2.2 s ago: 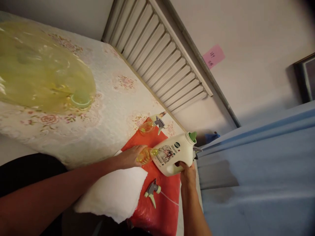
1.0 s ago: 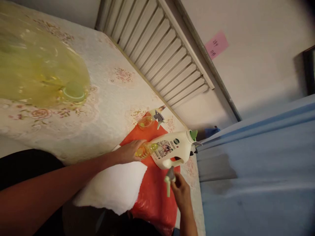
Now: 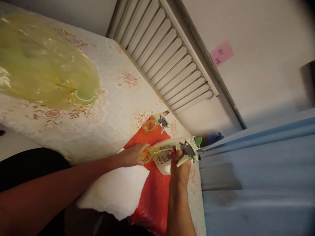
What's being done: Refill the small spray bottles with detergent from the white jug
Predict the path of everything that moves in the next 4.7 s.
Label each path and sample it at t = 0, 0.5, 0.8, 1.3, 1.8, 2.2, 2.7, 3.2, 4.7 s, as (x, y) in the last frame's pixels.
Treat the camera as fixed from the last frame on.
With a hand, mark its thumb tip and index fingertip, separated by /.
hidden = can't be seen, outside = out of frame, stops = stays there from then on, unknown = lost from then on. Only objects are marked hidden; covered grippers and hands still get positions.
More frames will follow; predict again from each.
ribbed yellow spray bottle: (147, 155) (147, 155) (147, 155) (147, 156) (147, 156) (147, 155) (147, 156) (147, 155) (158, 162)
gray and green spray head: (188, 151) (166, 152) (164, 153) (162, 151) (162, 149) (163, 147) (164, 149) (164, 150) (185, 166)
right hand: (178, 148)/(180, 141) (160, 153)/(161, 146) (160, 155)/(159, 148) (156, 152)/(160, 150) (157, 153)/(159, 149) (154, 151)/(159, 148) (156, 152)/(159, 148) (155, 152)/(159, 148) (168, 166)/(171, 160)

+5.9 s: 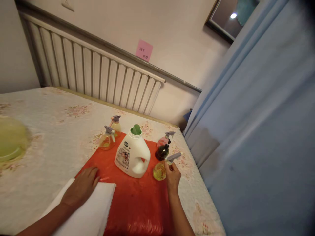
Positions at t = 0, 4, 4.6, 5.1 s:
ribbed yellow spray bottle: (160, 171) (149, 142) stops
gray and green spray head: (173, 158) (156, 133) stops
clear yellowish spray bottle: (105, 142) (97, 152) (104, 172) (109, 169)
gray and green spray head: (110, 131) (97, 139) (108, 161) (109, 162)
left hand: (99, 177)/(98, 171) (98, 144)/(99, 141) (108, 167)/(108, 162) (111, 176)/(110, 162)
right hand: (166, 162)/(166, 167) (138, 217)/(139, 212) (128, 224)/(129, 217) (110, 168)/(114, 156)

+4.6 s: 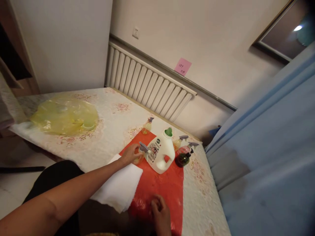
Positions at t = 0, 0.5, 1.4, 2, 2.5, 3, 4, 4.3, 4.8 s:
clear yellowish spray bottle: (138, 156) (141, 156) (150, 176) (149, 186) (150, 188) (145, 183) (140, 153) (138, 155) (137, 155)
gray and green spray head: (144, 148) (146, 149) (165, 167) (161, 171) (163, 169) (164, 174) (165, 181) (164, 182) (162, 183)
left hand: (142, 153)/(142, 149) (142, 161)/(143, 150) (153, 177)/(151, 173) (151, 199)/(151, 190) (150, 201)/(152, 190) (144, 196)/(148, 181) (140, 159)/(141, 146) (138, 162)/(139, 146) (137, 163)/(138, 147)
right hand: (152, 200)/(152, 196) (147, 154)/(150, 146) (156, 166)/(156, 174) (158, 176)/(158, 176) (162, 178)/(161, 177) unknown

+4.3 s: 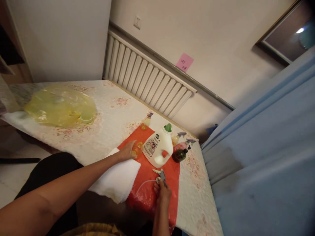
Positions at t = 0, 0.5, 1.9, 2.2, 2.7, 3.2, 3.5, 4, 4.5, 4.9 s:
white detergent jug: (158, 146) (158, 146) (164, 149) (169, 162) (181, 193) (181, 201) (182, 204) (180, 203) (177, 199) (176, 197)
clear yellowish spray bottle: (136, 149) (135, 150) (135, 151) (135, 151) (140, 150) (147, 167) stops
left hand: (136, 156)/(137, 141) (135, 157)/(136, 142) (135, 158)/(135, 144) (136, 157)/(135, 144) (141, 157)/(140, 143) (144, 176)/(148, 158) (145, 178)/(148, 159) stops
right hand: (160, 177)/(160, 180) (168, 173)/(170, 172) (176, 147)/(179, 150) unknown

